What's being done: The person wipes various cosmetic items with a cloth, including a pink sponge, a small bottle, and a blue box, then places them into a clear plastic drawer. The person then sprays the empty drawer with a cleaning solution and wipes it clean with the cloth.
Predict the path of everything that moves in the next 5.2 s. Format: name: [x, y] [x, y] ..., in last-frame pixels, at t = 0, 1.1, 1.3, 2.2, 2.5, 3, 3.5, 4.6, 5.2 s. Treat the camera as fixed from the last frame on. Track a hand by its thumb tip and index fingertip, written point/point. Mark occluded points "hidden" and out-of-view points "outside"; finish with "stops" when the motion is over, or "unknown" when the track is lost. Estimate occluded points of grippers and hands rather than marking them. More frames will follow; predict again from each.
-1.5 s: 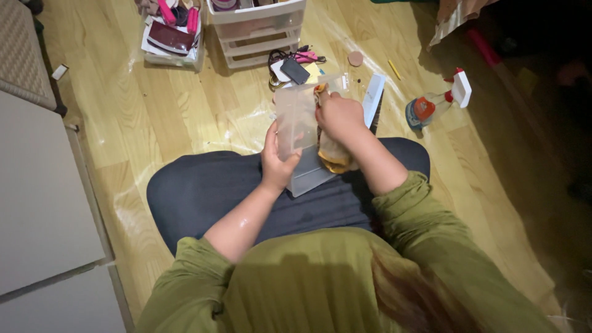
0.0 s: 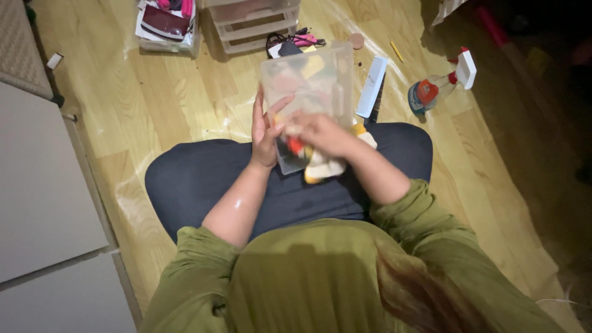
clear plastic drawer: [307, 104] [310, 105] [313, 102] [323, 109] [316, 103] [329, 109] [331, 106] [343, 110] [332, 104]
white, yellow and red cloth: [322, 157] [320, 123] [321, 122] [314, 142] [325, 158] [354, 171] [371, 163] [363, 160] [357, 152]
left hand: [279, 127]/[262, 88] [280, 119]/[264, 85] [288, 123]/[270, 86] [296, 126]/[276, 87] [290, 120]/[269, 87] [303, 128]/[282, 90] [318, 134]/[287, 92] [328, 159]/[310, 120] [323, 149]/[308, 120]
right hand: [293, 133]/[284, 125] [324, 84]/[322, 65] [317, 84]/[324, 57] [304, 113]/[293, 87] [307, 136]/[286, 117] [325, 168]/[318, 155] [354, 144]/[348, 121] [355, 135]/[358, 113] [348, 129]/[347, 96]

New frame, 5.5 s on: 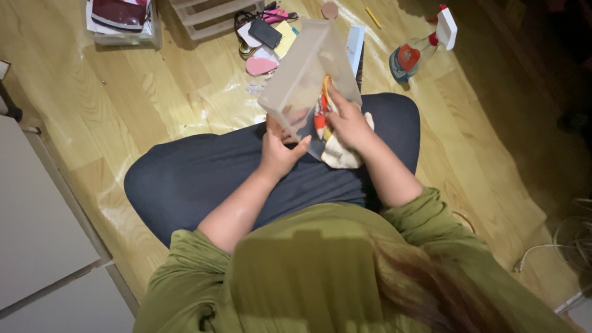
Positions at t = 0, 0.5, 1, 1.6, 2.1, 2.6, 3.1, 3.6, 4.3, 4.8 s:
clear plastic drawer: [311, 87] [313, 87] [310, 84] [341, 104] [327, 92] [307, 85] [304, 85] [299, 71] [281, 67] [290, 57]
white, yellow and red cloth: [337, 136] [333, 127] [339, 140] [347, 152] [359, 145] [354, 137] [326, 107] [352, 135] [347, 149] [337, 161]
left hand: [310, 141]/[287, 106] [312, 142]/[287, 104] [308, 138]/[286, 104] [325, 157]/[306, 122] [320, 150]/[301, 115] [304, 130]/[286, 103] [303, 137]/[286, 104] [292, 131]/[273, 100] [273, 120]/[278, 101] [250, 114]/[224, 95]
right hand: [327, 113]/[329, 79] [327, 97]/[329, 64] [338, 112]/[335, 86] [339, 111]/[334, 105] [325, 154]/[318, 149] [346, 109]/[336, 85] [319, 69]/[311, 48] [358, 122]/[337, 102] [368, 118]/[338, 116] [345, 109]/[326, 105]

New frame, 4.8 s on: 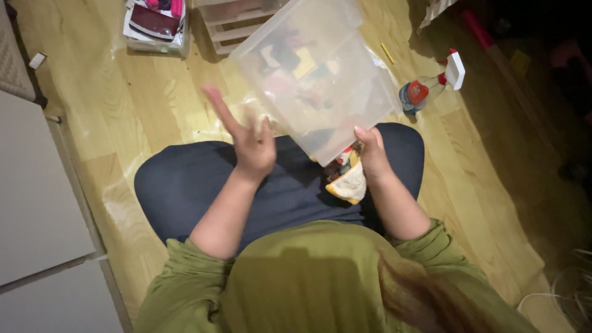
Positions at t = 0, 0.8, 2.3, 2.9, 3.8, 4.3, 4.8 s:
clear plastic drawer: [313, 76] [302, 125] [295, 110] [254, 83] [221, 96] [228, 88] [252, 88]
white, yellow and red cloth: [346, 176] [296, 135] [319, 155] [406, 135] [435, 141] [414, 112] [389, 103]
left hand: [272, 122]/[252, 101] [258, 109]/[275, 109] [244, 107]/[264, 104] [182, 93]/[200, 77] [181, 107]/[193, 94] [183, 89]/[185, 80] [222, 60]/[216, 44]
right hand: [359, 128]/[341, 123] [270, 106]/[285, 68] [274, 171]/[269, 163] [429, 111]/[431, 103] [432, 143]/[435, 137] [416, 121]/[418, 111] [383, 96]/[385, 83]

